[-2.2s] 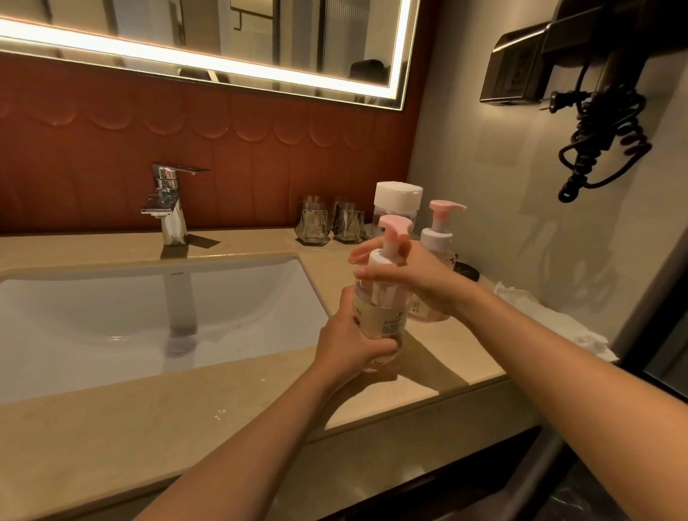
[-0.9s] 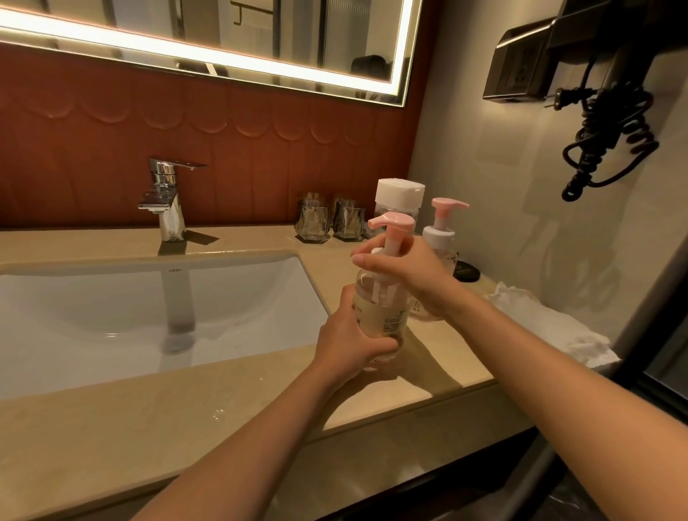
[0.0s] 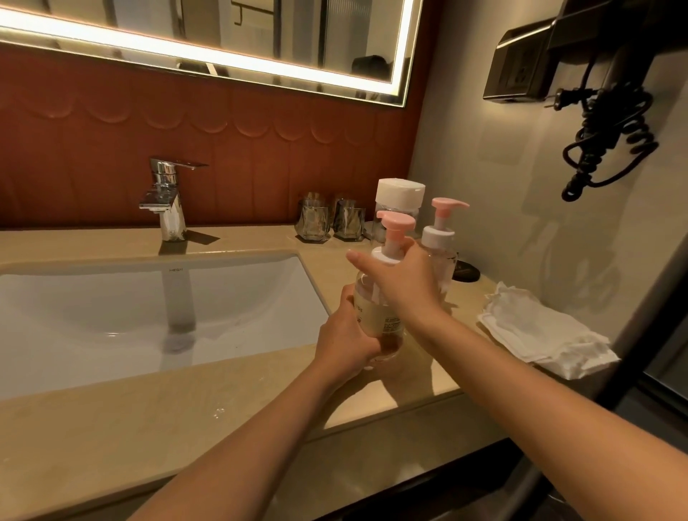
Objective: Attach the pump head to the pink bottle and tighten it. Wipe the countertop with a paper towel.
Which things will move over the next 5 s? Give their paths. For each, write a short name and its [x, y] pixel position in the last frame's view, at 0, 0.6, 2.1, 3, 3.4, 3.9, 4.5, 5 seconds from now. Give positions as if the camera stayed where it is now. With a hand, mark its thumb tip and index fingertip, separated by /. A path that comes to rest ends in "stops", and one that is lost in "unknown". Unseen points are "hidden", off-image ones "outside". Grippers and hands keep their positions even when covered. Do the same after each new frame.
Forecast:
pink soap bottle: [378, 309] [377, 308] [429, 301] [448, 278] stops
pink pump head: [394, 233] [394, 235] [444, 230] [463, 218] stops
white paper towel: [534, 325] [534, 325] [534, 325] [529, 313] [461, 360] [441, 371] [379, 339] [363, 301]
left hand: [408, 339]/[372, 287] [406, 333]/[371, 284] [413, 334]/[413, 306] [444, 309]/[447, 283] [401, 309]/[402, 290] [431, 349]/[419, 339] [377, 335]/[360, 329] [362, 303]/[351, 301]
right hand: [347, 248]/[381, 235] [354, 256]/[383, 238] [474, 268]/[484, 256] [527, 301]/[521, 305] [428, 318]/[423, 321] [442, 366]/[434, 338] [387, 344]/[383, 319] [372, 311]/[375, 292]

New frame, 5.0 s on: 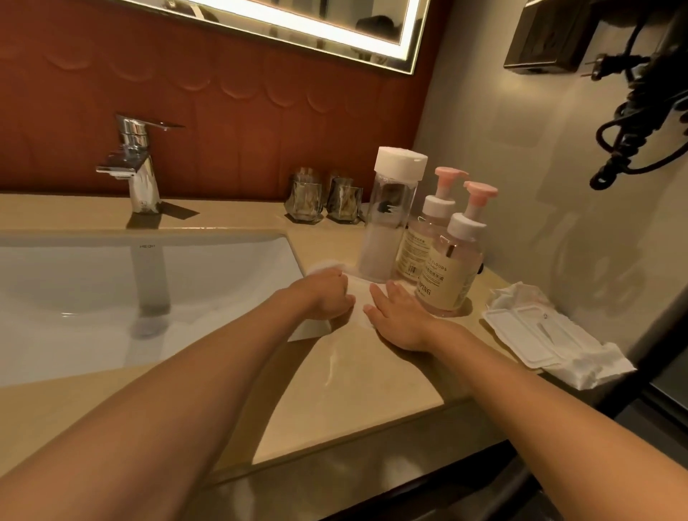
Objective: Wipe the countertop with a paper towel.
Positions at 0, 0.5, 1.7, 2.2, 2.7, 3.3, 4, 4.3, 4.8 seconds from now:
white paper towel: [357, 293] [352, 268] [416, 339] [421, 299] [414, 313] [346, 381] outside outside outside
clear bottle with white cap: [388, 215] [380, 197] stops
left hand: [355, 294]/[343, 290] [352, 267]/[345, 259] [410, 335]/[406, 307] [415, 294]/[410, 277] [407, 307]/[403, 288] [339, 370]/[339, 333] [12, 439]/[51, 377] outside outside
right hand: [365, 304]/[369, 282] [358, 275]/[363, 258] [421, 348]/[431, 320] [419, 308]/[431, 289] [419, 319]/[426, 297] [354, 376]/[369, 338] [35, 450]/[105, 376] outside outside

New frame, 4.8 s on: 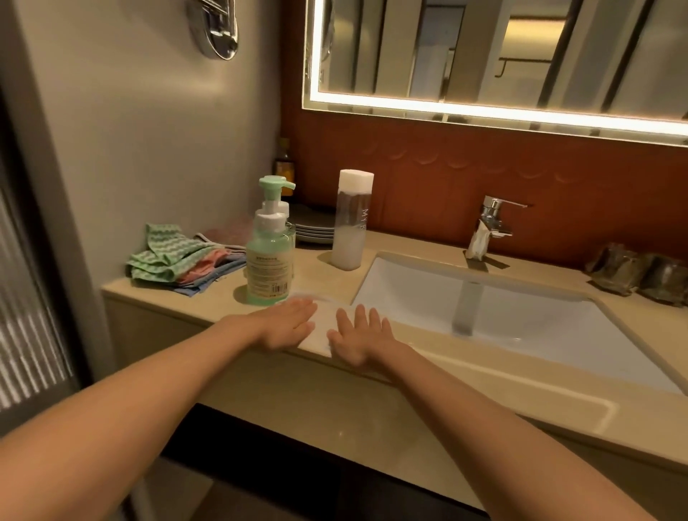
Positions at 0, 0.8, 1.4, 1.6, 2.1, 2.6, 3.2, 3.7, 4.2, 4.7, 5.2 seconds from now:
white paper towel: [321, 325] [317, 288] [333, 273] [336, 271] [333, 273] [314, 300] [350, 323] [622, 408] outside outside outside
left hand: [317, 322]/[318, 301] [316, 291]/[314, 273] [331, 275]/[329, 261] [333, 271]/[331, 258] [328, 278]/[328, 263] [310, 300]/[310, 281] [345, 320]/[343, 297] [617, 398]/[604, 364] outside [682, 356]/[666, 336] [681, 348]/[665, 330]
right hand: [330, 328]/[342, 305] [320, 295]/[330, 278] [333, 279]/[343, 266] [335, 275]/[345, 263] [335, 283]/[344, 268] [319, 305]/[330, 286] [361, 329]/[366, 304] [645, 411]/[637, 379] outside outside outside

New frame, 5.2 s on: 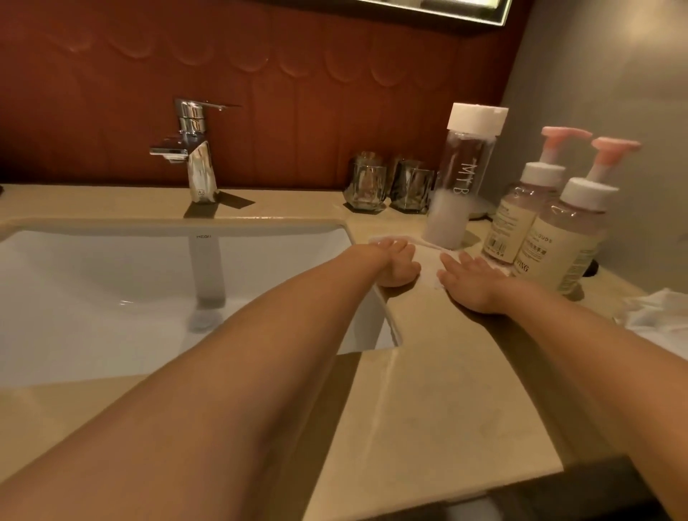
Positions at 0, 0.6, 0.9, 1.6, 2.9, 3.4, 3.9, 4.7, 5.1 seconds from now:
white paper towel: [428, 264] [466, 345] [389, 390] outside outside outside outside [151, 463] outside
left hand: [416, 265]/[408, 245] [455, 350]/[441, 308] [372, 393]/[368, 338] outside outside outside outside [106, 461]/[163, 398] outside
right hand: [437, 272]/[439, 252] [485, 358]/[483, 318] [403, 396]/[413, 342] outside outside outside outside [201, 474]/[209, 459] outside

